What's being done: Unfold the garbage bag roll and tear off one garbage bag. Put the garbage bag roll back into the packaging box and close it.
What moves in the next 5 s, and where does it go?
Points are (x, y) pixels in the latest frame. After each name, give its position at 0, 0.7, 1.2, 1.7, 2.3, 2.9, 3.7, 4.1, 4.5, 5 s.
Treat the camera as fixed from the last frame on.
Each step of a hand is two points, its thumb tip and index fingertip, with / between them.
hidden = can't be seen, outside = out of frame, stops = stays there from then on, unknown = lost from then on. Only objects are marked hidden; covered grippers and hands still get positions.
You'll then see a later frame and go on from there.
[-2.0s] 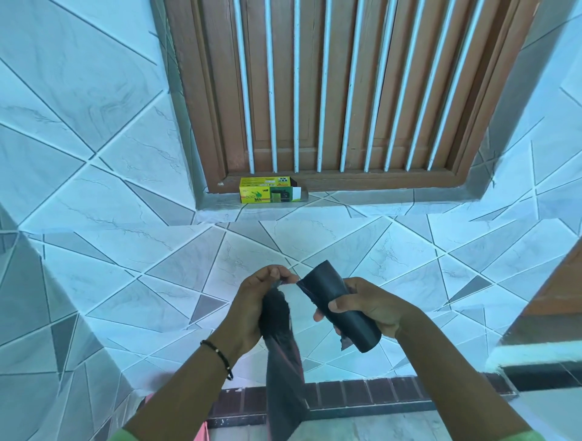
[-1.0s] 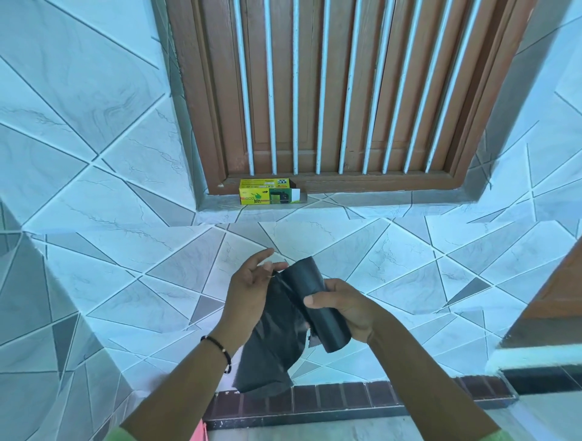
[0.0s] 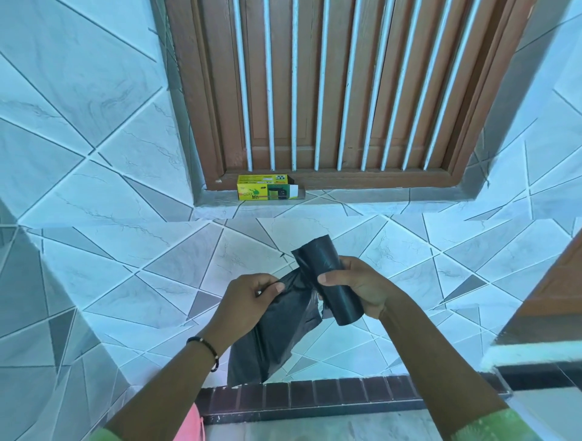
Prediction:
black garbage bag roll: (331, 280) (358, 264) (319, 280) (316, 285) (334, 239) (331, 200) (339, 190) (360, 232) (369, 245) (359, 234)
black garbage bag: (273, 329) (258, 325) (270, 368) (260, 368) (279, 306) (261, 237) (272, 246) (284, 278) (305, 297) (282, 288)
yellow packaging box: (264, 187) (264, 187) (264, 187) (264, 187) (264, 187) (277, 183) (280, 209) (286, 231) (304, 241) (302, 203)
left hand: (283, 282)/(284, 294) (254, 285)/(256, 293) (323, 302)/(316, 283) (303, 280)/(301, 269) (313, 247)/(296, 217) (279, 186)/(276, 168) (291, 218)/(283, 191) (302, 242)/(297, 209) (320, 253)/(318, 215) (316, 227)/(271, 152)
right hand: (317, 285)/(309, 275) (339, 266)/(339, 258) (308, 276)/(298, 269) (330, 282)/(333, 266) (345, 244)/(350, 230) (339, 205)/(345, 194) (343, 206)/(352, 185) (366, 250)/(375, 226) (369, 261)/(380, 236) (362, 239)/(373, 225)

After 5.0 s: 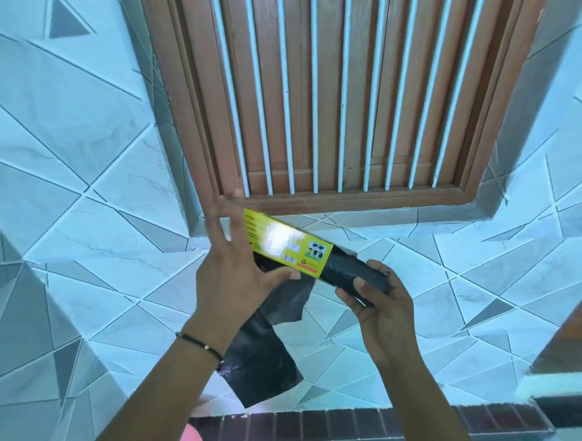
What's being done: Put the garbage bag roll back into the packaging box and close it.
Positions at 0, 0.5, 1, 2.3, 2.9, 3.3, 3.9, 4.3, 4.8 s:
black garbage bag roll: (351, 275) (329, 286) (299, 265) hidden hidden hidden hidden hidden hidden
black garbage bag: (259, 346) (238, 368) (249, 376) (238, 373) (239, 370) (239, 371) (236, 366) (229, 334) (227, 288)
yellow packaging box: (285, 244) (274, 279) (258, 280) (250, 285) (249, 282) (252, 284) (248, 276) (266, 247) (250, 215)
left hand: (300, 271)/(247, 192) (242, 265)/(254, 264) (222, 280)/(244, 280) (215, 282)/(238, 286) (214, 283)/(236, 283) (216, 281)/(238, 281) (214, 276)/(233, 273) (243, 256)/(232, 245) (235, 221)/(232, 218)
right hand: (354, 280)/(365, 265) (317, 292)/(327, 266) (297, 279)/(292, 263) (303, 276)/(296, 268) (296, 275)/(304, 260) (298, 274)/(296, 272) (286, 280)/(282, 266) (288, 261)/(295, 245) (270, 227)/(271, 214)

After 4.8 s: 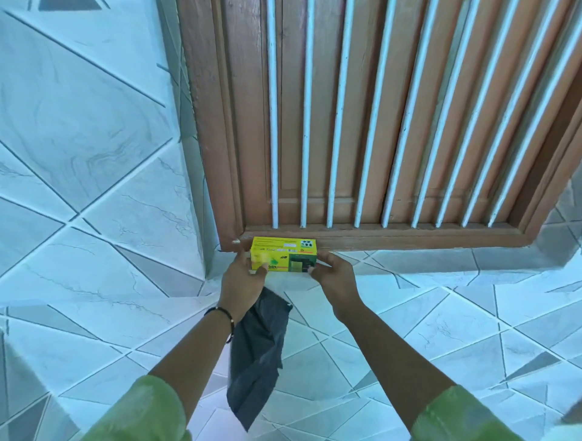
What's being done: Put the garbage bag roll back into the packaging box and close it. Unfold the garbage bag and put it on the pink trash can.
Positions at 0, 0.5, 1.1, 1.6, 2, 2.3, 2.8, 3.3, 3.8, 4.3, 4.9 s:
black garbage bag: (256, 353) (255, 353) (316, 396) outside outside outside outside outside outside outside outside
left hand: (266, 263)/(261, 257) (248, 279)/(230, 257) (299, 357)/(287, 351) (315, 379)/(317, 379) (307, 381)/(310, 389) (301, 384)/(308, 385) (302, 407)/(312, 400) (318, 422)/(323, 428) outside outside/(348, 435) (268, 408)/(266, 398)
right hand: (310, 271)/(309, 254) (291, 338)/(291, 346) (333, 340)/(326, 346) (336, 398)/(332, 395) (340, 418)/(328, 404) (344, 436)/(337, 424) (350, 435)/(342, 428) (351, 420)/(345, 424) (343, 423)/outside (344, 438)/outside (379, 414)/(373, 419)

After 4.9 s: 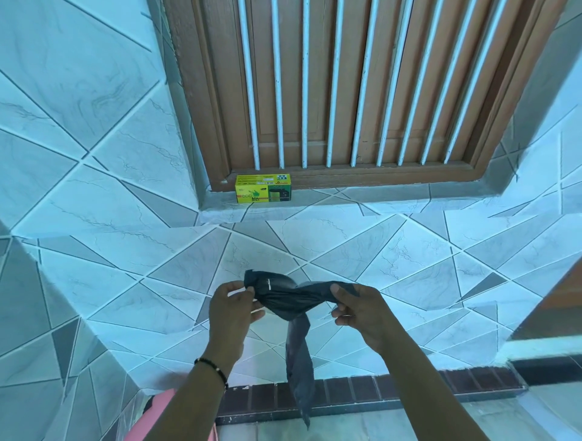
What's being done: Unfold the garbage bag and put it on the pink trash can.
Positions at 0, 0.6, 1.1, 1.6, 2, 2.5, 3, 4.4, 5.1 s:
black garbage bag: (296, 314) (310, 329) (304, 344) (294, 298) (297, 335) (301, 349) (306, 324) (300, 323) (301, 325)
left hand: (249, 287)/(248, 283) (305, 312)/(298, 321) (311, 314)/(290, 319) (254, 291)/(257, 299) (292, 311)/(281, 276) (300, 303)/(297, 307) (232, 310)/(239, 305) (234, 301)/(226, 294) (240, 326)/(228, 311)
right hand: (330, 287)/(327, 293) (313, 287)/(313, 295) (302, 307)/(306, 314) (339, 287)/(337, 294) (320, 296)/(324, 304) (312, 313)/(320, 315) (370, 295)/(368, 291) (347, 285)/(343, 284) (357, 284)/(360, 277)

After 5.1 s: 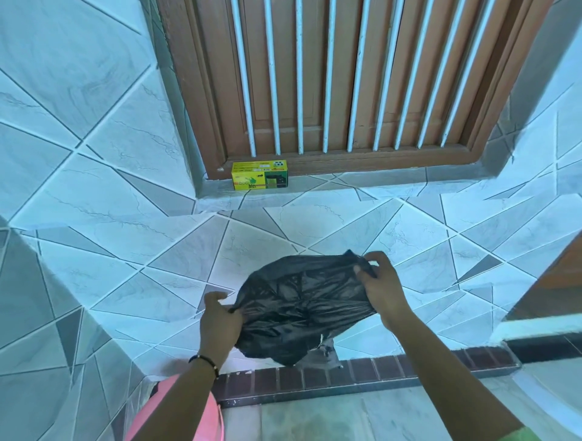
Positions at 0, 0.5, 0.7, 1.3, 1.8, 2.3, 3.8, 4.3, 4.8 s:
black garbage bag: (300, 307) (300, 328) (296, 315) (287, 314) (284, 311) (282, 308) hidden hidden (295, 371)
left hand: (240, 310)/(229, 296) (249, 310)/(251, 308) (247, 327)/(264, 326) (204, 313)/(198, 306) (239, 291)/(229, 296) (229, 306)/(242, 287) unknown
right hand: (355, 266)/(357, 260) (372, 294)/(359, 293) (358, 279)/(355, 275) (378, 284)/(341, 277) (333, 286)/(340, 266) (328, 283)/(314, 280) unknown

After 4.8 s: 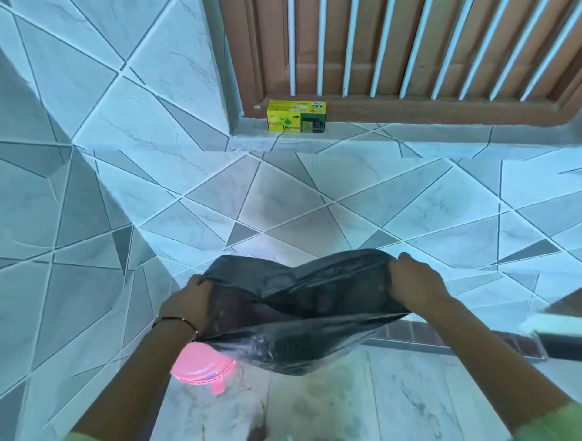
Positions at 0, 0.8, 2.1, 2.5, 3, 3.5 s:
black garbage bag: (300, 309) (176, 320) (142, 336) (150, 349) (164, 330) (185, 339)
left hand: (215, 305)/(208, 286) (88, 348)/(81, 320) (53, 362)/(52, 324) (90, 349)/(96, 303) (128, 339)/(131, 302) (161, 357)/(162, 330)
right hand: (384, 281)/(390, 272) (277, 299)/(278, 288) (233, 307)/(236, 296) (214, 324)/(215, 305) (204, 315)/(197, 305) (211, 341)/(202, 338)

